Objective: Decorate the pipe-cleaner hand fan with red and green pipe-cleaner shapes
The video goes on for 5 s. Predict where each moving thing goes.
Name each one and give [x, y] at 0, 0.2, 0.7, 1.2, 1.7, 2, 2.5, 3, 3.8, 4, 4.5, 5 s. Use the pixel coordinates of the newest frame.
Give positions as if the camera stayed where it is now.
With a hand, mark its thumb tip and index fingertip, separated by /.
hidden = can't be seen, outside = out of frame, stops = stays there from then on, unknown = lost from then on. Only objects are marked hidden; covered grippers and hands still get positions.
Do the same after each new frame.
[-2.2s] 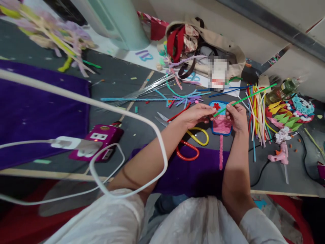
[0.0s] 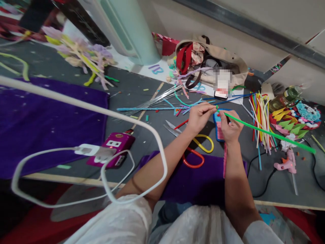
green pipe cleaner: [264, 131] [268, 121] [260, 105] [256, 104] [255, 102] [252, 99] [250, 110] [244, 135] [252, 117] [252, 116] [254, 101] [254, 106]
left hand: [219, 112]/[218, 112] [221, 114]/[220, 114] [224, 120]/[222, 121] [225, 118]/[222, 119] [224, 118]/[222, 117] [223, 119]/[221, 119] [220, 113]/[219, 114] [219, 111]/[218, 112] [218, 114]/[217, 114] [218, 116]/[216, 116] [219, 115]/[217, 116] [223, 117]/[220, 119]
right hand: [221, 113]/[217, 115] [223, 113]/[218, 115] [227, 111]/[227, 120] [229, 109]/[229, 118] [228, 109]/[229, 119] [228, 109]/[229, 119] [227, 107]/[225, 115] [224, 112]/[221, 114] [226, 109]/[224, 113] [225, 109]/[224, 113] [220, 112]/[221, 112] [225, 110]/[225, 112]

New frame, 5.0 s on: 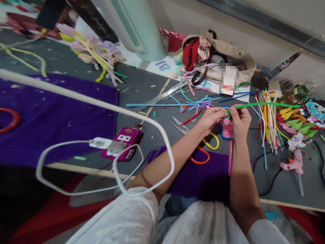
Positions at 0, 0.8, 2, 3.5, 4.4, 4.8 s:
green pipe cleaner: [263, 104] [264, 107] [226, 155] [261, 130] [225, 147] [218, 157]
translucent glue stick: [255, 111] [255, 111] [255, 111] [255, 111] [260, 107] [209, 162]
left hand: [230, 114]/[227, 116] [227, 113]/[225, 114] [219, 103]/[213, 106] [226, 107]/[222, 111] [217, 98]/[214, 105] [226, 106]/[223, 111]
right hand: [232, 107]/[232, 109] [227, 109]/[228, 110] [216, 112]/[212, 117] [230, 108]/[230, 107] [260, 117]/[259, 114] [208, 143]/[213, 134]

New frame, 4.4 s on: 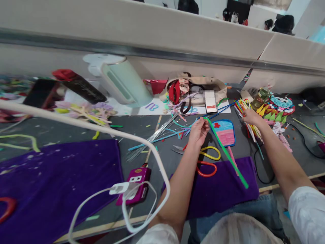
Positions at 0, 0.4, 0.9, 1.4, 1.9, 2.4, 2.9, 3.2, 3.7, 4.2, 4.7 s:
green pipe cleaner: [225, 151] [222, 160] [218, 165] [268, 129] [271, 125] [259, 126] [243, 174] [252, 172] [236, 111] [265, 124] [260, 149]
translucent glue stick: [240, 112] [216, 164] [205, 167] [212, 162] [213, 163] [215, 162] hidden hidden hidden hidden hidden
left hand: [206, 116]/[205, 122] [214, 120]/[213, 124] [220, 123]/[216, 129] [225, 128]/[223, 123] [235, 131]/[230, 133] [232, 128]/[226, 133] [225, 126]/[223, 129] [226, 133]/[226, 135] [233, 136]/[232, 141] [231, 127]/[229, 130] [226, 132]/[225, 135]
right hand: [244, 119]/[242, 117] [211, 151]/[212, 144] [218, 128]/[219, 129] [236, 124]/[236, 126] [234, 127]/[236, 130] [231, 128]/[232, 132] [226, 132]/[222, 134] [228, 134]/[224, 135] [230, 130]/[233, 135] [232, 127]/[232, 130] [228, 132]/[225, 132]

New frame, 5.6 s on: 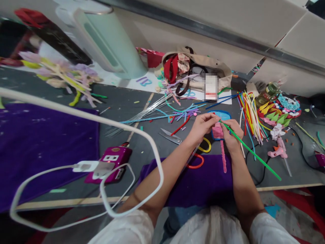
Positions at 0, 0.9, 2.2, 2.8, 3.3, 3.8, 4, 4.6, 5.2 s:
green pipe cleaner: [250, 150] [267, 128] [252, 148] [230, 116] [255, 133] [227, 111] [230, 119] [243, 136] [232, 121]
left hand: [222, 118]/[218, 122] [224, 125]/[219, 127] [222, 122]/[220, 125] [226, 134]/[223, 135] [223, 122]/[219, 124] [222, 132]/[219, 135] [226, 133]/[223, 134] [221, 123]/[219, 125] [227, 133]/[224, 136]
right hand: [221, 124]/[219, 123] [225, 123]/[223, 124] [224, 125]/[222, 124] [226, 126]/[227, 129] [225, 124]/[224, 124] [224, 128]/[225, 129] [227, 125]/[230, 128] [226, 124]/[224, 126] [228, 127]/[230, 131]

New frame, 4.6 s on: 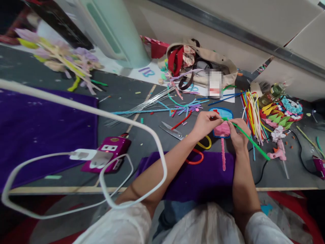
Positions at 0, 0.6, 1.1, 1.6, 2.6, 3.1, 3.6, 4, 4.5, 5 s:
green pipe cleaner: [245, 136] [236, 120] [244, 120] [244, 134] [249, 130] [251, 130] [247, 127] [241, 128] [228, 135] [227, 135]
translucent glue stick: hidden hidden hidden hidden [227, 121] [228, 123] [203, 102] [192, 127] stops
left hand: [224, 121]/[222, 123] [229, 132]/[226, 134] [228, 121]/[224, 121] [228, 120]/[225, 125] [230, 126]/[225, 121] [223, 127]/[223, 121] [206, 116]/[207, 117] [225, 122]/[227, 118] [223, 120]/[222, 114] [224, 121]/[223, 118]
right hand: [229, 123]/[227, 124] [231, 125]/[232, 129] [232, 118]/[231, 122] [230, 121]/[227, 123] [228, 121]/[229, 119] [235, 119]/[236, 122] [229, 120]/[231, 121] [223, 122]/[221, 122] [230, 121]/[227, 124] [227, 123]/[226, 121]

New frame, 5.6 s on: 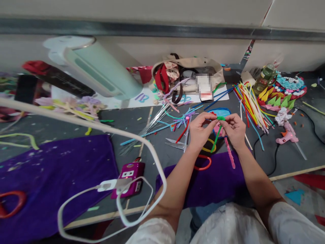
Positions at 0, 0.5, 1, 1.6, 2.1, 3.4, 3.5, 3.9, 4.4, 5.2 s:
green pipe cleaner: [219, 130] [219, 121] [221, 121] [220, 120] [219, 120] [219, 126] [216, 129] [214, 139] [215, 130] [220, 121]
right hand: [220, 121]/[225, 122] [220, 124]/[221, 122] [222, 125]/[219, 126] [223, 124]/[221, 123] [222, 126]/[219, 122] [224, 123]/[222, 123] [224, 123]/[222, 123] [220, 122]/[220, 124] [222, 122]/[222, 125] [221, 124]/[221, 128]

